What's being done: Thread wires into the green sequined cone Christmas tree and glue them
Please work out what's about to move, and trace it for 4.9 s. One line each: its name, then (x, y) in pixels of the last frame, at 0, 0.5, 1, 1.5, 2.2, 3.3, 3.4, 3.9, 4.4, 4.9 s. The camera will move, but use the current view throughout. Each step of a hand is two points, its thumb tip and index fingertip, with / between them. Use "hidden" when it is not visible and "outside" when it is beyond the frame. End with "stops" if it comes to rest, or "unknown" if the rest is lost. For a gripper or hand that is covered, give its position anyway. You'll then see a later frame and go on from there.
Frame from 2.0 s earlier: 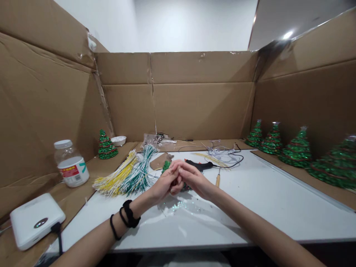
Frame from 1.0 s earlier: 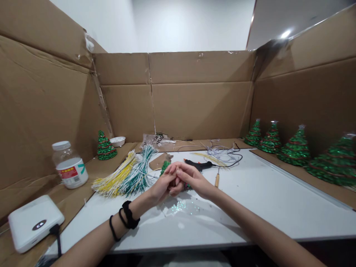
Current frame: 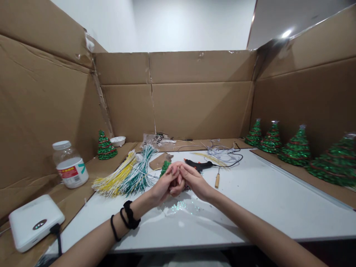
thin yellow wire: hidden hidden hidden hidden hidden hidden hidden (189, 149) (185, 149) (180, 156)
left hand: (178, 165)/(179, 183) (183, 168)/(177, 184) (185, 168)/(182, 182) (183, 170)/(182, 179) (183, 167)/(184, 179) (184, 173)/(183, 180) (184, 173)/(184, 181) (168, 155)/(169, 163) (161, 153)/(161, 158) (168, 156)/(168, 160)
right hand: (179, 166)/(171, 173) (176, 171)/(172, 174) (183, 163)/(176, 161) (181, 162)/(181, 166) (182, 162)/(183, 167) (180, 165)/(185, 173) (180, 166)/(185, 174) (209, 141)/(214, 152) (211, 141)/(216, 153) (195, 152)/(195, 154)

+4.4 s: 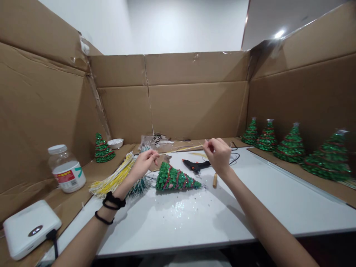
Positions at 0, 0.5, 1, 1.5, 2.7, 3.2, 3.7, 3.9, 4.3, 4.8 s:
thin yellow wire: (181, 150) (177, 157) hidden hidden hidden hidden hidden hidden hidden hidden
left hand: (158, 155)/(158, 159) (165, 157)/(165, 162) (165, 166)/(159, 176) (166, 156)/(163, 167) unknown
right hand: (206, 142)/(212, 153) (191, 152)/(190, 155) (183, 161)/(185, 165) (188, 162)/(187, 166) (185, 174)/(185, 177) (185, 173)/(185, 175) (186, 174)/(181, 170) (188, 172)/(183, 168) (185, 174)/(179, 172) (181, 184)/(176, 170)

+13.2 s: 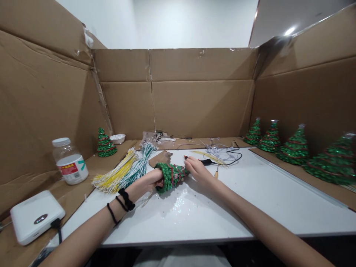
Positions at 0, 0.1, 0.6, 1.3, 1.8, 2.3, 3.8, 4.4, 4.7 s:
black hot glue gun: (204, 162) (204, 162) (204, 162) (197, 157) (195, 163) (194, 163) (200, 167) stops
thin yellow wire: (150, 197) (149, 198) (148, 199) (151, 191) (152, 190) (153, 190) hidden hidden hidden
left hand: (177, 170)/(171, 176) (177, 169)/(170, 176) (177, 169)/(173, 176) (170, 166)/(176, 160) (170, 165)/(170, 162) (171, 164)/(175, 161) unknown
right hand: (185, 162)/(188, 171) (186, 162)/(189, 171) (185, 163)/(188, 171) (195, 160)/(198, 161) (191, 165)/(201, 167) (190, 166)/(200, 169) (210, 167)/(202, 164) (181, 170)/(173, 172) (181, 172)/(173, 172)

